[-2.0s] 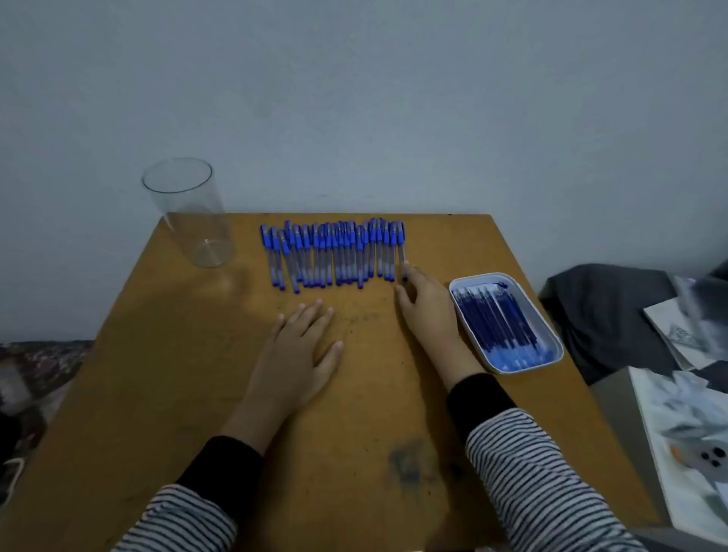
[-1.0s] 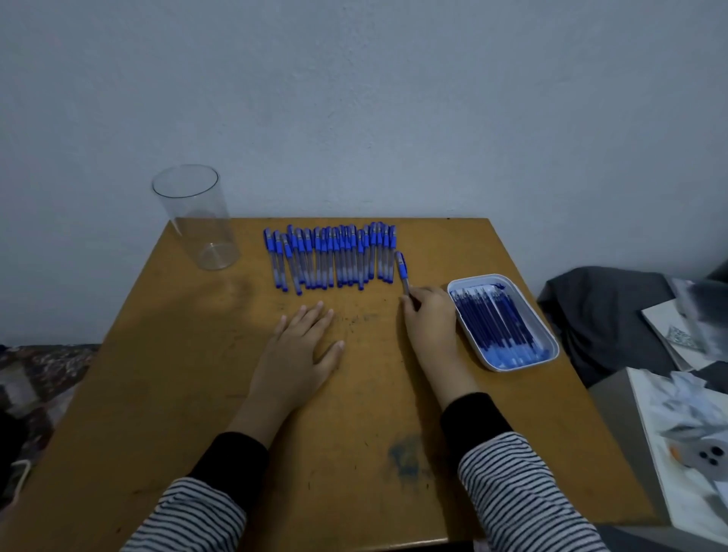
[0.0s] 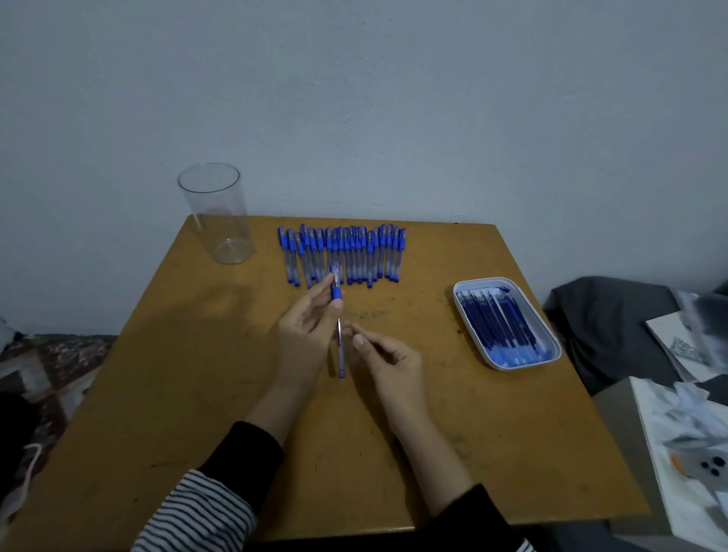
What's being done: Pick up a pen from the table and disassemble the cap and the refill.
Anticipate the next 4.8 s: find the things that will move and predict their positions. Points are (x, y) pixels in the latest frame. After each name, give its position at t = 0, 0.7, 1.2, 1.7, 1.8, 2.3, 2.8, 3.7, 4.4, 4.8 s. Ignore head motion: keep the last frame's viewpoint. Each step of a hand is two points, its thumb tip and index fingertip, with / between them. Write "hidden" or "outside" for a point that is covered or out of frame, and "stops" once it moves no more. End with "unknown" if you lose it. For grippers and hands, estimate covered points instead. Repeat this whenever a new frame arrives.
clear pen with blue grip: (339, 324) (333, 354) (334, 356) (330, 353) (328, 350) (326, 338) (328, 351) (334, 361) stops
clear pen cap with blue clip: (336, 280) (357, 339) (357, 340) (377, 325) (376, 322) (371, 331) (361, 331) stops
small metal pen tip cone: hidden hidden hidden (354, 337) (350, 333) (351, 327) (354, 345) (357, 357) stops
left hand: (337, 303)/(331, 275) (343, 357)/(344, 347) (338, 360)/(344, 342) (333, 361)/(336, 338) (331, 356)/(334, 335) (328, 342)/(333, 327) (328, 351)/(333, 344) (326, 361)/(335, 352) stops
right hand: (357, 339)/(354, 323) (356, 340)/(370, 342) (361, 339)/(372, 343) (382, 322)/(386, 313) (382, 325)/(384, 313) (373, 337)/(377, 329) (366, 338)/(367, 320) (364, 353)/(356, 353) (358, 357)/(358, 344) (358, 356)/(357, 349)

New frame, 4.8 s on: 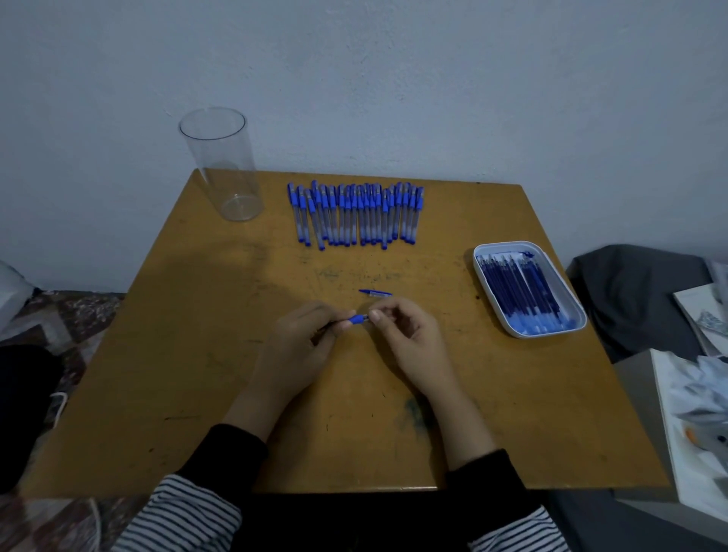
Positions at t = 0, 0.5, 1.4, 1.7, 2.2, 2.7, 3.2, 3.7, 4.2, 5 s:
clear pen with blue grip: (344, 321) (343, 318) (337, 313) (336, 313) (337, 313) (344, 320) (340, 313) (338, 306) (350, 280) (353, 282)
blue ink refill: hidden hidden (364, 304) (363, 304) (362, 305) (366, 314) (377, 301) (407, 280) (441, 304) (440, 308)
left hand: (343, 323)/(349, 314) (339, 319)/(345, 310) (332, 314)/(339, 303) (333, 315)/(338, 304) (334, 317)/(339, 305) (341, 321)/(346, 313) (336, 315)/(341, 306) (338, 310)/(344, 297) (351, 282)/(357, 270) (353, 286)/(359, 274)
right hand: (372, 318)/(370, 312) (368, 317)/(371, 309) (380, 313)/(375, 309) (377, 319)/(370, 310) (373, 319)/(369, 304) (368, 317)/(368, 305) (393, 300)/(401, 281) (424, 279)/(428, 262) (437, 278)/(431, 262) (432, 285)/(425, 271)

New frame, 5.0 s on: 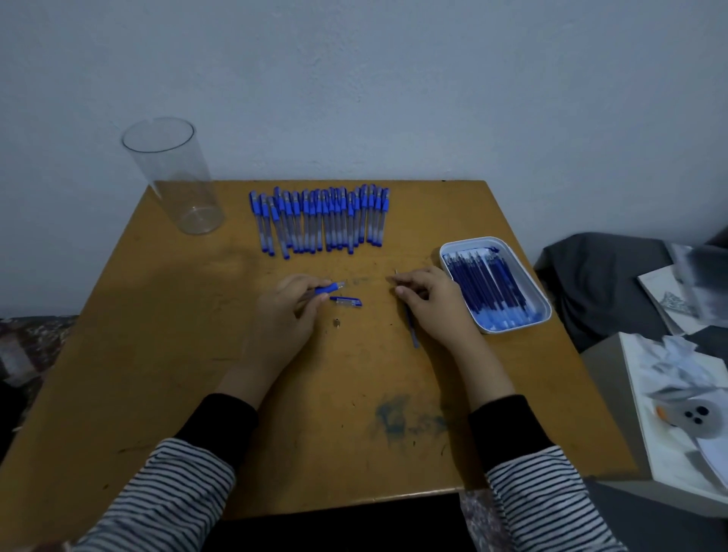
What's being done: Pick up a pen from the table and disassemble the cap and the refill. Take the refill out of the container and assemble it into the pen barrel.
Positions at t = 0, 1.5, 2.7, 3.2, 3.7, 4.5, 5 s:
clear pen with blue grip: (318, 290) (388, 309) (383, 310) (372, 314) (319, 321) (287, 334) (287, 334)
blue ink refill: hidden (489, 279) (442, 292) (416, 294) (352, 304) (316, 321) (316, 321)
left hand: (319, 294)/(324, 282) (391, 312)/(393, 297) (388, 312)/(390, 298) (377, 316)/(379, 300) (322, 322)/(324, 307) (289, 336)/(293, 322) (290, 337)/(293, 322)
right hand: (400, 287)/(392, 274) (497, 277)/(480, 266) (462, 289)/(467, 279) (421, 295)/(435, 278) (370, 301)/(373, 279) (353, 326)/(345, 310) (335, 325)/(332, 310)

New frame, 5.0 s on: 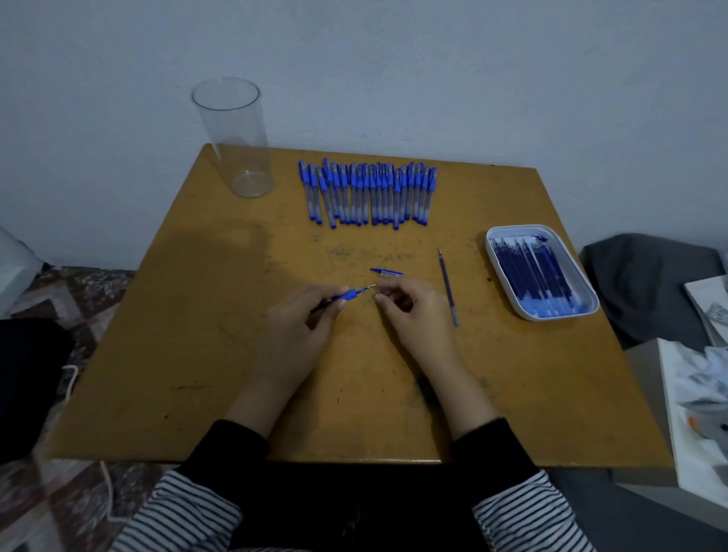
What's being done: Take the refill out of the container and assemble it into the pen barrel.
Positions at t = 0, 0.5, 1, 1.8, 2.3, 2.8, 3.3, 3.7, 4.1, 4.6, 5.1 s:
clear pen cap with blue clip: (388, 273) (388, 273) (388, 273) (388, 273) (388, 273) (388, 273) (386, 273) (381, 271) (373, 277) (365, 278) (359, 281)
small metal pen tip cone: (379, 294) (386, 283) (372, 293) (371, 297) (375, 301) (371, 298) (359, 284) (357, 283) (358, 284) (358, 284) hidden
right hand: (378, 296)/(377, 281) (388, 288)/(386, 276) (380, 295)/(374, 286) (378, 297)/(373, 298) (374, 301)/(368, 289) (377, 297)/(371, 288) (397, 277)/(394, 268) (396, 278)/(390, 267) (394, 278)/(386, 270) (371, 283)/(378, 267) (363, 292)/(371, 281)

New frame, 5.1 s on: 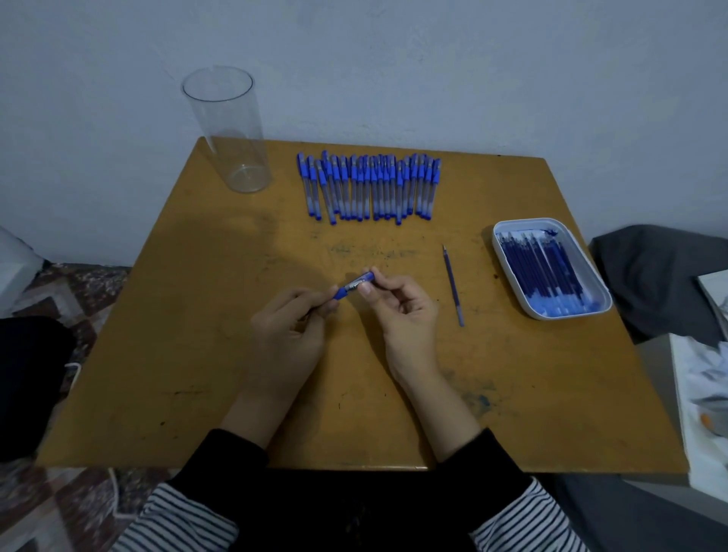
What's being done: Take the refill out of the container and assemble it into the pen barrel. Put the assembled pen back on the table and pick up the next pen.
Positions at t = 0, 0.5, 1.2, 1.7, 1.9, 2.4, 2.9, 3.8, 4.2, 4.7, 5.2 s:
clear pen with blue grip: (334, 298) (339, 296) (422, 285) (425, 277) stops
clear pen cap with blue clip: (359, 281) (362, 279) (422, 249) stops
clear pen with blue grip: (432, 189) (432, 189) (432, 189) (432, 189) (432, 189) (432, 189) (435, 190) (441, 195) (385, 243) (340, 277) (349, 303)
clear pen cap with blue clip: (437, 170) (437, 170) (437, 170) (437, 170) (437, 170) (437, 170) (438, 166) (439, 164) (388, 194) (357, 248) (372, 287)
left hand: (323, 302)/(329, 288) (330, 298)/(332, 284) (369, 261)/(364, 233) (377, 257)/(365, 225) (377, 257)/(366, 223) (372, 221)/(365, 195) (365, 207)/(355, 184) (370, 199)/(369, 175) (377, 220)/(381, 193) (339, 277)/(344, 249) (352, 307)/(355, 289)
right hand: (364, 292)/(372, 281) (365, 289)/(373, 283) (418, 240)/(418, 233) (413, 235)/(413, 228) (411, 237)/(411, 228) (440, 197)/(441, 190) (434, 189)/(435, 180) (441, 204)/(440, 191) (389, 259)/(390, 238) (377, 273)/(382, 246) (371, 289)/(378, 279)

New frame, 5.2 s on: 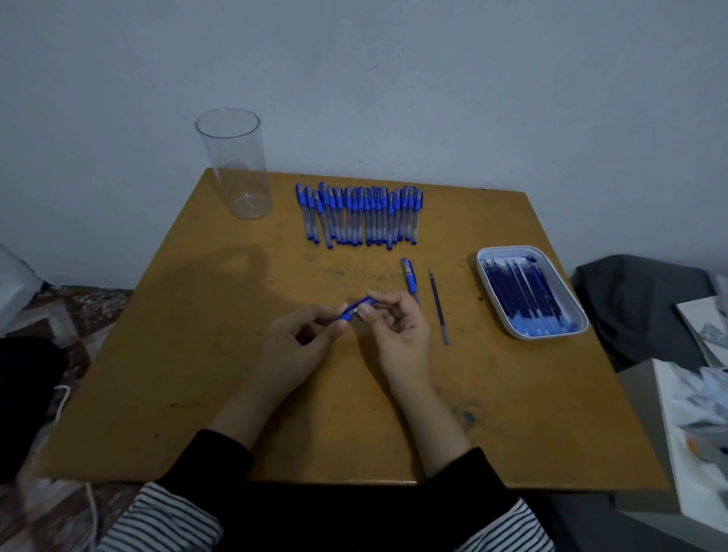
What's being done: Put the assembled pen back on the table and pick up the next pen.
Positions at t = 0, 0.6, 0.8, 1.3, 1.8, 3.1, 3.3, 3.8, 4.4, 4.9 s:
clear pen with blue grip: (341, 320) (339, 324) (339, 324) (342, 327) (314, 299) (333, 322) stops
clear pen cap with blue clip: (363, 305) (361, 310) (361, 309) (371, 307) (360, 293) (355, 289) stops
small metal pen tip cone: hidden hidden hidden (363, 314) (335, 277) (359, 315) stops
left hand: (344, 324)/(346, 307) (342, 327)/(346, 308) (343, 326)/(345, 307) (341, 329)/(352, 301) (320, 303)/(318, 284) (332, 322)/(336, 309) (328, 324)/(335, 316) stops
right hand: (362, 308)/(368, 298) (366, 312)/(371, 305) (366, 310)/(371, 305) (377, 307)/(381, 298) (365, 298)/(368, 295) (360, 312)/(355, 312) (359, 321)/(353, 319) (352, 324)/(355, 310) (354, 325)/(358, 308) (354, 326)/(354, 314)

